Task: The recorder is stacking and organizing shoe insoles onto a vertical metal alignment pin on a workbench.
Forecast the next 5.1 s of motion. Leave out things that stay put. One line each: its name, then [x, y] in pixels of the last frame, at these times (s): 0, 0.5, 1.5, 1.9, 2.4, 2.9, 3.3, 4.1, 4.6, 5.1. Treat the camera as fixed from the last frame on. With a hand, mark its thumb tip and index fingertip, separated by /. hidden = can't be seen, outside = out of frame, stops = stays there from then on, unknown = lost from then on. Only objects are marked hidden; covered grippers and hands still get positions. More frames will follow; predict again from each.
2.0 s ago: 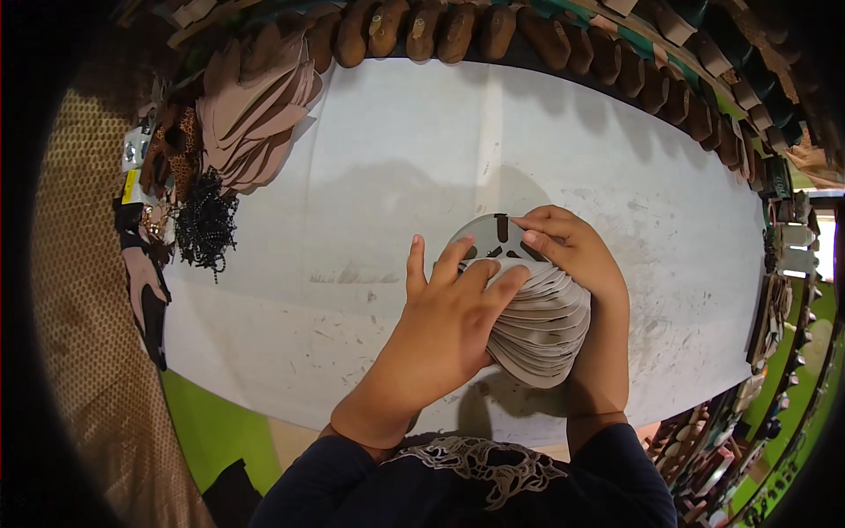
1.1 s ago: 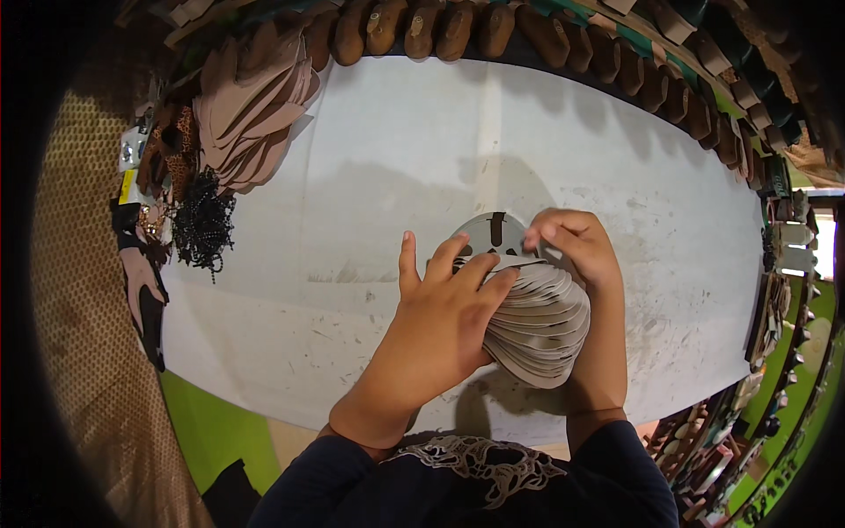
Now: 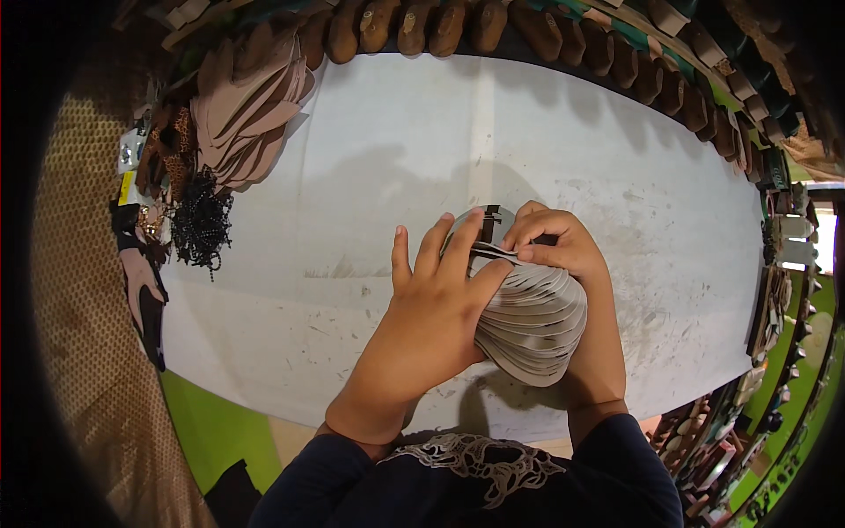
left hand: [491, 336]/[506, 262] [486, 344]/[508, 267] [454, 337]/[496, 275] [440, 326]/[490, 276] [450, 325]/[497, 282] [445, 323]/[494, 285] [446, 320]/[491, 287] [442, 322]/[490, 291] unknown
right hand: [517, 256]/[514, 250] [522, 233]/[512, 232] [502, 245]/[500, 230] [512, 260]/[505, 248] [530, 253]/[521, 241] [523, 253]/[522, 237] [523, 277]/[523, 267] [521, 265]/[520, 254] [521, 244]/[514, 228] [516, 264]/[519, 254]

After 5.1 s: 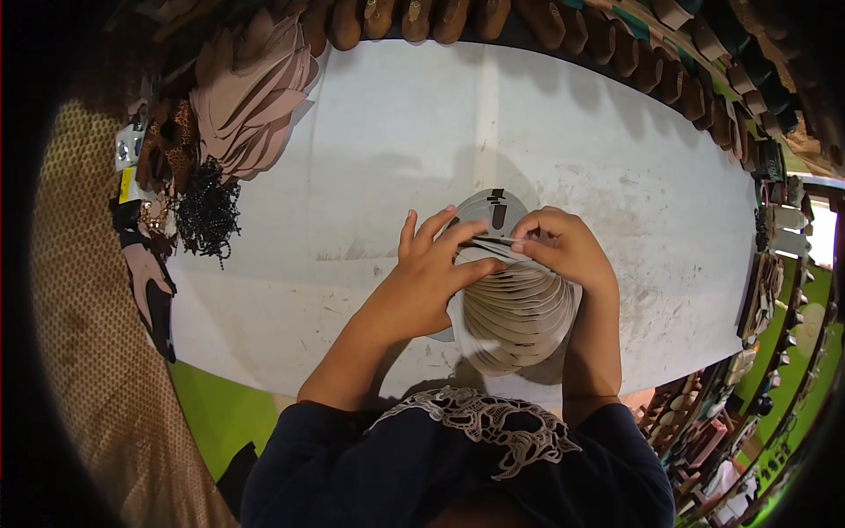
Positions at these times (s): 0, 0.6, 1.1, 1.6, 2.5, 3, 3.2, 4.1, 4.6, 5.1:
left hand: [451, 296]/[496, 268] [441, 294]/[499, 270] [455, 300]/[495, 270] [457, 303]/[497, 273] [442, 295]/[499, 269] [461, 305]/[495, 269] [451, 304]/[495, 273] [463, 308]/[495, 270] [459, 306]/[493, 272] [464, 311]/[495, 271]
right hand: [519, 244]/[522, 235] [523, 227]/[520, 210] [521, 249]/[518, 239] [517, 222]/[513, 206] [519, 219]/[516, 201] [517, 245]/[518, 239] [518, 246]/[515, 241] [525, 234]/[508, 226] [522, 225]/[514, 207] [524, 223]/[522, 214]

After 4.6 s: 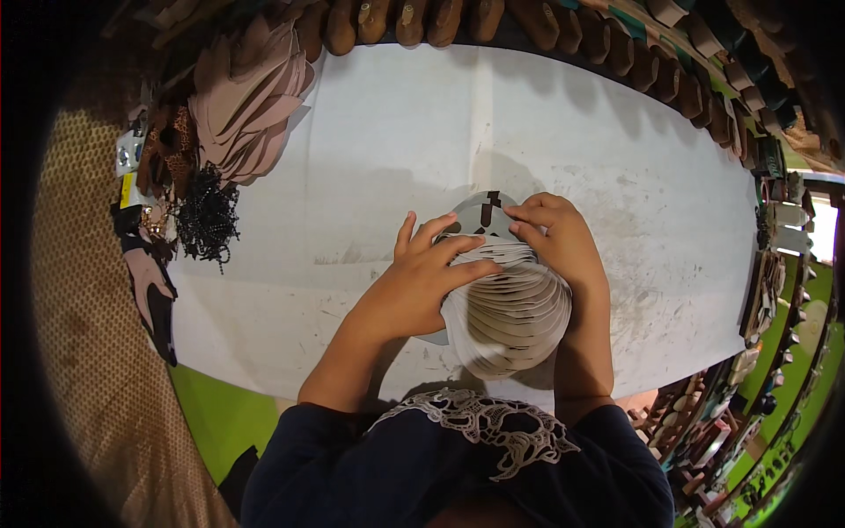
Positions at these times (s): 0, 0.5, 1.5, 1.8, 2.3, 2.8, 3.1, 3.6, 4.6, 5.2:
left hand: [456, 309]/[489, 275] [461, 314]/[491, 274] [454, 311]/[494, 274] [457, 319]/[488, 278] [437, 313]/[489, 279] [443, 327]/[485, 288] [438, 322]/[486, 287] [437, 320]/[491, 284] [429, 317]/[488, 285] [429, 318]/[487, 286]
right hand: [517, 227]/[510, 209] [519, 226]/[518, 216] [518, 220]/[514, 217] [511, 226]/[511, 214] [516, 247]/[507, 241] [517, 228]/[509, 211] [513, 237]/[509, 224] [519, 226]/[512, 211] [519, 230]/[511, 219] [517, 244]/[509, 234]

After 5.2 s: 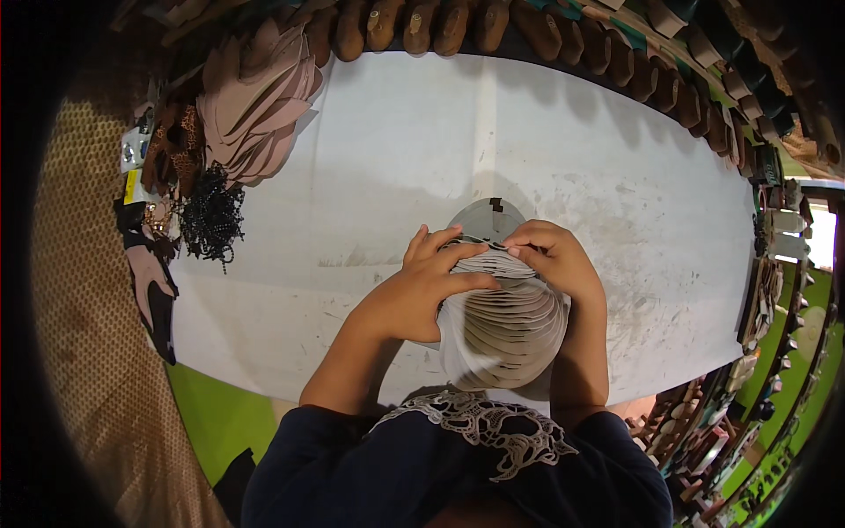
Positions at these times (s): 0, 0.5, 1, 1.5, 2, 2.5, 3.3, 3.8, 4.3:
left hand: [431, 321]/[487, 290] [432, 323]/[488, 290] [437, 322]/[489, 287] [451, 315]/[486, 244] [457, 319]/[484, 254] [451, 312]/[484, 252] [459, 317]/[488, 246] stops
right hand: [517, 249]/[510, 240] [521, 237]/[513, 219] [513, 247]/[507, 237] [511, 263]/[502, 252] [516, 229]/[514, 212] [517, 251]/[517, 244] [518, 234]/[521, 227] [518, 225]/[517, 213] [523, 244]/[519, 235]

